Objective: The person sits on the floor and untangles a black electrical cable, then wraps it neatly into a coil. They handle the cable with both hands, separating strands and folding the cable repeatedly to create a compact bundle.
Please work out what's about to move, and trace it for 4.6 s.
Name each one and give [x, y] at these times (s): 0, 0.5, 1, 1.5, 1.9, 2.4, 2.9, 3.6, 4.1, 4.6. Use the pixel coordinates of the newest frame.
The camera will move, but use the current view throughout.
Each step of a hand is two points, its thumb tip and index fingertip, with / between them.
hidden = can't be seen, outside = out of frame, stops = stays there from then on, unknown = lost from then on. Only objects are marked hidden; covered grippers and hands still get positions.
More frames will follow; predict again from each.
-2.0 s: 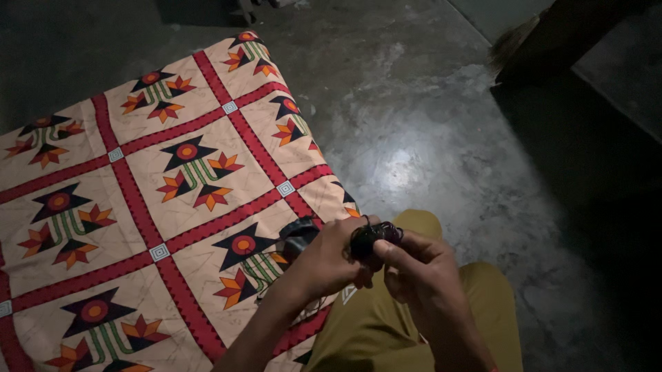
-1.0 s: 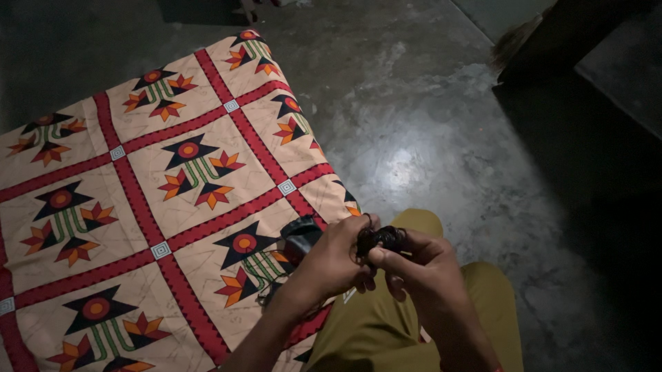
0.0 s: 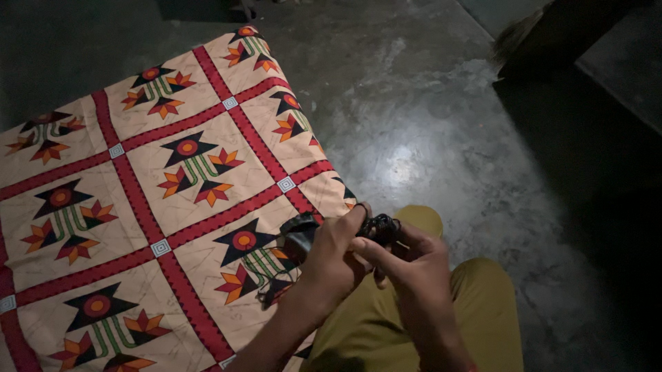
black electrical cable bundle: [381, 229] [382, 225] [385, 224] [384, 232] [386, 238] [384, 252] [379, 250] [377, 256] [379, 266] [386, 283]
left hand: [377, 243]/[374, 221] [379, 247]/[372, 219] [376, 245]/[372, 232] [383, 237]/[369, 233] [392, 238]/[374, 237] [381, 251]/[370, 248] [383, 273]/[380, 251] [363, 229]/[378, 247] [344, 215]/[366, 238] [360, 268]/[377, 258]
right hand: [363, 245]/[361, 238] [372, 232]/[369, 234] [368, 235]/[367, 233] [387, 242]/[379, 241] [401, 247]/[385, 246] [404, 247]/[413, 275] [414, 241]/[425, 269] [422, 244]/[437, 276] [425, 258]/[433, 282] [423, 285]/[414, 300]

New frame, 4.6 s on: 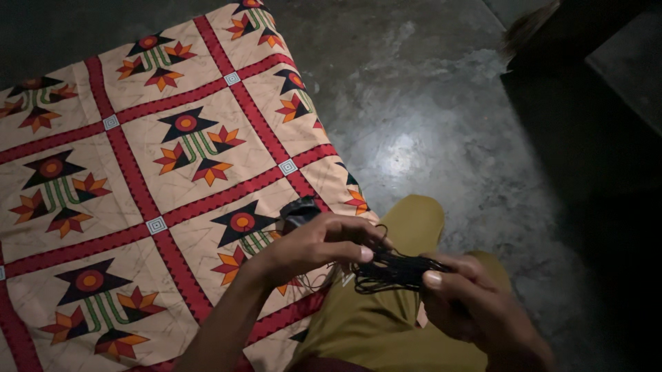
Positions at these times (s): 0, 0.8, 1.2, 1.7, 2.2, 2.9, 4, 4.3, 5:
black electrical cable bundle: [395, 272] [394, 248] [390, 241] [391, 239] [387, 236] [387, 237] [379, 235] [376, 234] [376, 222]
left hand: [369, 256]/[387, 246] [366, 253]/[374, 225] [378, 273]/[374, 217] [367, 259]/[374, 215] [369, 251]/[370, 211] [369, 231]/[368, 214] [350, 220]/[364, 211] [345, 222]/[344, 212] [342, 225]/[336, 221]
right hand: [434, 276]/[422, 291] [439, 244]/[445, 273] [438, 233]/[443, 260] [438, 233]/[438, 259] [431, 232]/[432, 258] [425, 238]/[428, 262] [397, 246]/[400, 267] [395, 243]/[398, 265] [396, 237]/[396, 258]

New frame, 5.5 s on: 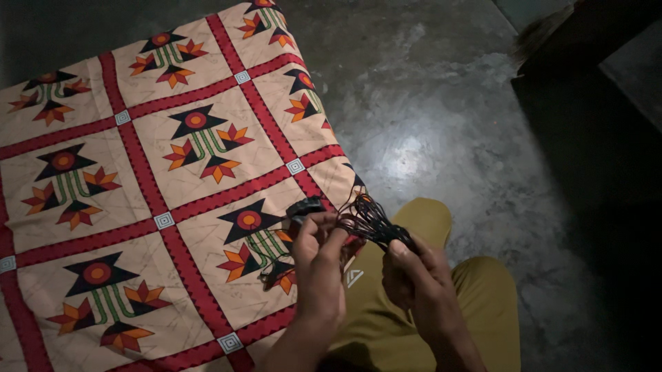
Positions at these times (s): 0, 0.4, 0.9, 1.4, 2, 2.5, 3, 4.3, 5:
black electrical cable bundle: [376, 224] [372, 225] [369, 231] [366, 235] [367, 231] [371, 231] [373, 231] [377, 237] [375, 244]
left hand: [344, 225]/[339, 217] [344, 218]/[339, 206] [353, 215]/[366, 209] [345, 222]/[357, 212] [350, 216]/[354, 211] [350, 224]/[356, 206] [351, 226]/[353, 202] [356, 230]/[363, 206] [350, 235]/[352, 213]
right hand: [398, 244]/[397, 261] [396, 247]/[392, 263] [388, 254]/[373, 260] [390, 260]/[376, 266] [390, 254]/[384, 269] [391, 255]/[396, 273] [392, 256]/[397, 276] [399, 254]/[401, 274] [395, 258]/[397, 279]

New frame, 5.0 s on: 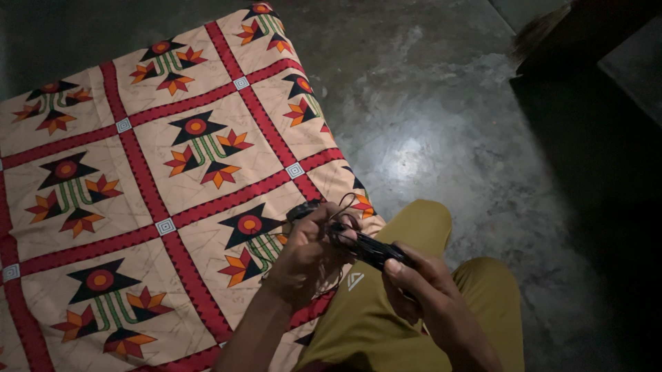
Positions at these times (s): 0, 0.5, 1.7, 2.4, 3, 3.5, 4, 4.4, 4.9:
black electrical cable bundle: [371, 248] [372, 246] [375, 247] [376, 247] [374, 247] [376, 240] [377, 236] [377, 235] [372, 234]
left hand: [347, 240]/[348, 218] [344, 244]/[352, 227] [347, 246]/[353, 217] [352, 241]/[347, 225] [346, 244]/[353, 243] [348, 254]/[359, 218] [328, 223]/[345, 215] [338, 224]/[337, 215] [343, 221]/[344, 236]
right hand: [392, 262]/[394, 283] [398, 258]/[397, 281] [399, 258]/[398, 279] [400, 258]/[399, 277] [401, 259]/[400, 278] [405, 256]/[405, 275] [403, 256]/[407, 274] [398, 259]/[400, 273] [391, 260]/[396, 277]

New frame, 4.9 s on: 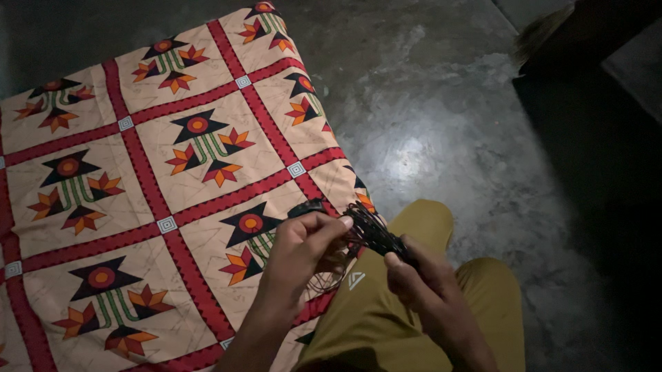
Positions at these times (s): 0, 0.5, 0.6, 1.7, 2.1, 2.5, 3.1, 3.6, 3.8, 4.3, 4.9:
black electrical cable bundle: [374, 234] [378, 230] [384, 228] [387, 238] [377, 236] [377, 238] [369, 245] [362, 253] [359, 257] stops
left hand: [346, 219]/[346, 235] [344, 221]/[347, 230] [338, 223]/[350, 225] [356, 225]/[353, 216] [351, 229]/[346, 221] [352, 230]/[349, 206] [350, 227]/[359, 215] [344, 235]/[346, 221] [339, 239]/[346, 224] [338, 238]/[344, 223] [346, 244]/[343, 223]
right hand: [393, 259]/[398, 277] [401, 252]/[398, 267] [409, 251]/[405, 265] [416, 253]/[417, 271] [403, 261]/[398, 272] [403, 266]/[395, 274] [390, 279]/[392, 292] [385, 289]/[390, 300] [373, 304]/[380, 297] [363, 308]/[386, 308] [366, 307]/[371, 297]

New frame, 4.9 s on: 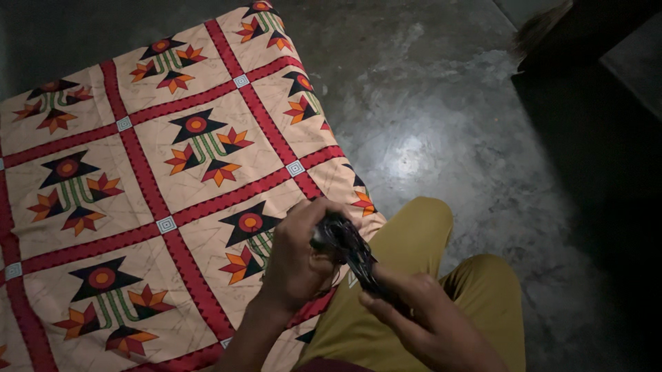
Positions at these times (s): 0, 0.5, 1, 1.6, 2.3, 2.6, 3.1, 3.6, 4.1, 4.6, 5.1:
black electrical cable bundle: [355, 251] [356, 253] [361, 248] [374, 244] [366, 249] [366, 252] [367, 253] [366, 248] [367, 246] [371, 246] [376, 251]
left hand: [344, 239]/[342, 219] [334, 229]/[342, 209] [336, 244]/[349, 217] [347, 236]/[356, 213] [333, 263]/[338, 215] [330, 262]/[342, 232] [332, 265]/[353, 234] [340, 241]/[350, 216] [343, 236]/[341, 203] [348, 248]/[342, 203] [351, 257]/[355, 227]
right hand: [365, 302]/[371, 292] [372, 296]/[380, 300] [394, 282]/[383, 297] [418, 258]/[415, 282] [414, 245]/[409, 272] [415, 244]/[409, 271] [419, 248]/[410, 275] [418, 248]/[409, 277] [414, 251]/[406, 277] [418, 248]/[412, 273] [425, 246]/[419, 274]

